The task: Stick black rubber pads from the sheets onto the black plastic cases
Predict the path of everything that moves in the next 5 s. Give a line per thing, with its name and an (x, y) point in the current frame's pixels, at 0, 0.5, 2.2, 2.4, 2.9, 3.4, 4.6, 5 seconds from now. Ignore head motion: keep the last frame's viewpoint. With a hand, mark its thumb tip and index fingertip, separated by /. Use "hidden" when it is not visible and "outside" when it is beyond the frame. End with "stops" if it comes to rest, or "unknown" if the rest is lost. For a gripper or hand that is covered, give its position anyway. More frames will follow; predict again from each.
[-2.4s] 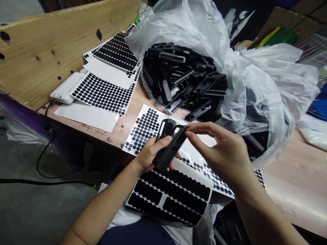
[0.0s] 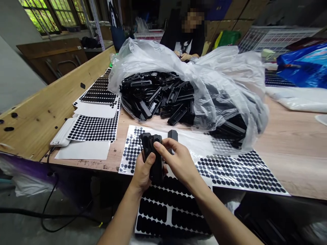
stack of black plastic cases: (152, 157) (150, 154) (132, 144) (130, 146) (135, 150) (135, 148) (141, 146) (144, 148)
black carbon-pattern plastic case: (173, 140) (172, 144) (142, 145) (139, 148) (147, 155) (148, 153) (155, 153) (158, 154)
left hand: (154, 151)/(157, 150) (151, 146)/(158, 151) (140, 143)/(143, 142) (139, 144)/(141, 143) (144, 148)/(147, 146) (141, 148)/(144, 139) (149, 145)/(156, 144) (154, 147)/(152, 141)
right hand: (153, 141)/(157, 150) (174, 128)/(170, 136) outside unknown

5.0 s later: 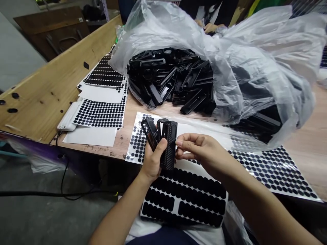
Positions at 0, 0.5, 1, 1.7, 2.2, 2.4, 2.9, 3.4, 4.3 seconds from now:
stack of black plastic cases: (153, 137) (153, 137) (153, 137) (152, 137) (152, 137) (151, 137) (139, 133) (154, 135) (154, 137)
black carbon-pattern plastic case: (169, 145) (169, 144) (169, 144) (168, 145) (168, 146) (167, 146) (149, 141) (165, 147) (166, 149)
oblong black rubber pad: hidden hidden hidden hidden hidden hidden (164, 157) (186, 136) (173, 131)
left hand: (166, 137)/(162, 130) (165, 136)/(162, 129) (165, 136)/(163, 133) (164, 136)/(163, 135) (165, 137)/(162, 131) (166, 138)/(163, 132) (143, 131)/(155, 134) (160, 137)/(169, 145) (163, 138)/(170, 142)
right hand: (173, 141)/(175, 148) (170, 148)/(174, 147) (169, 147)/(174, 147) (166, 148)/(174, 147) (165, 146)/(173, 146) (167, 148)/(178, 141) (168, 153)/(167, 152) (188, 131)/(191, 134) (172, 132)/(177, 133)

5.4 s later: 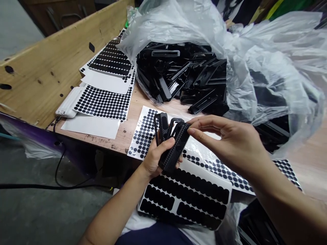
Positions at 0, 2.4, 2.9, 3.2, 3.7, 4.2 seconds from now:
black carbon-pattern plastic case: hidden hidden hidden hidden (182, 86) (210, 114)

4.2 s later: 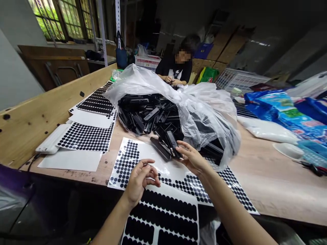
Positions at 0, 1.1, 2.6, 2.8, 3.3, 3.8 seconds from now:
black carbon-pattern plastic case: (173, 144) (143, 179) (146, 170) (146, 170) (143, 169) (128, 166)
black carbon-pattern plastic case: (161, 148) hidden (151, 152) stops
black plastic case: (165, 137) hidden (162, 147) stops
left hand: (153, 164)/(154, 163) (143, 171)/(150, 172) (144, 163)/(149, 156) (144, 163)/(149, 156) (140, 162)/(146, 158) (123, 162)/(132, 168)
right hand: (174, 148)/(177, 142) (137, 147)/(137, 149) (143, 169)/(150, 170) (142, 170)/(150, 170) (149, 161)/(155, 160) (148, 182)/(147, 178)

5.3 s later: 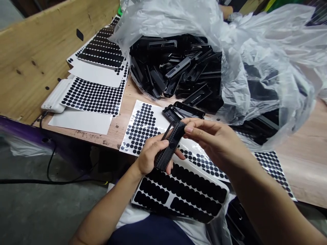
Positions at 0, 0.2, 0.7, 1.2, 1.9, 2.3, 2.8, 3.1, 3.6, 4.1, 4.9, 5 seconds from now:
black carbon-pattern plastic case: (170, 146) (169, 146) (169, 146) (169, 146) (170, 147) (158, 139) (153, 136) (142, 136) (143, 131) (147, 132) stops
black carbon-pattern plastic case: (172, 116) (172, 116) (172, 116) (172, 116) (172, 116) (176, 116) (169, 142) (151, 145) (153, 137) (155, 136) (157, 138) (157, 138)
left hand: (169, 139)/(183, 135) (169, 139)/(182, 134) (169, 139)/(183, 136) (169, 139)/(182, 136) (171, 140)/(182, 138) (159, 131)/(170, 132) (149, 135)/(169, 134) (153, 134)/(157, 123) (147, 129)/(157, 133) (150, 127)/(159, 135) (152, 129)/(159, 133) (152, 129)/(160, 133)
right hand: (182, 127)/(184, 133) (183, 128)/(184, 133) (182, 128)/(182, 132) (180, 128)/(182, 130) (179, 130)/(185, 119) (172, 122)/(177, 121) (169, 151)/(167, 142) (165, 117)/(165, 121) (153, 112)/(151, 114) (161, 135)/(168, 138) (152, 141)/(161, 140) (151, 140)/(161, 140)

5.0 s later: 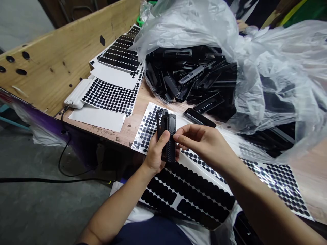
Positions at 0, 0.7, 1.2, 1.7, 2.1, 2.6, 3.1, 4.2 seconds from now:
black carbon-pattern plastic case: (161, 133) (156, 132) (152, 129) (171, 134) (169, 134) stops
black carbon-pattern plastic case: (171, 138) (163, 137) (157, 135) (178, 143) (176, 141) stops
oblong black rubber pad: hidden hidden hidden (200, 134) (188, 126) (187, 125) stops
left hand: (168, 128)/(172, 134) (158, 125)/(170, 135) (150, 128)/(163, 125) (172, 134)/(179, 152) (171, 133)/(176, 152) (171, 133)/(176, 153) (171, 133)/(175, 153) (172, 134)/(174, 156)
right hand: (168, 138)/(175, 140) (177, 135)/(177, 136) (171, 149)/(170, 148) (206, 126)/(203, 130) (191, 124)/(190, 125) (190, 123)/(190, 125) (188, 126)/(190, 127) (184, 124)/(186, 125)

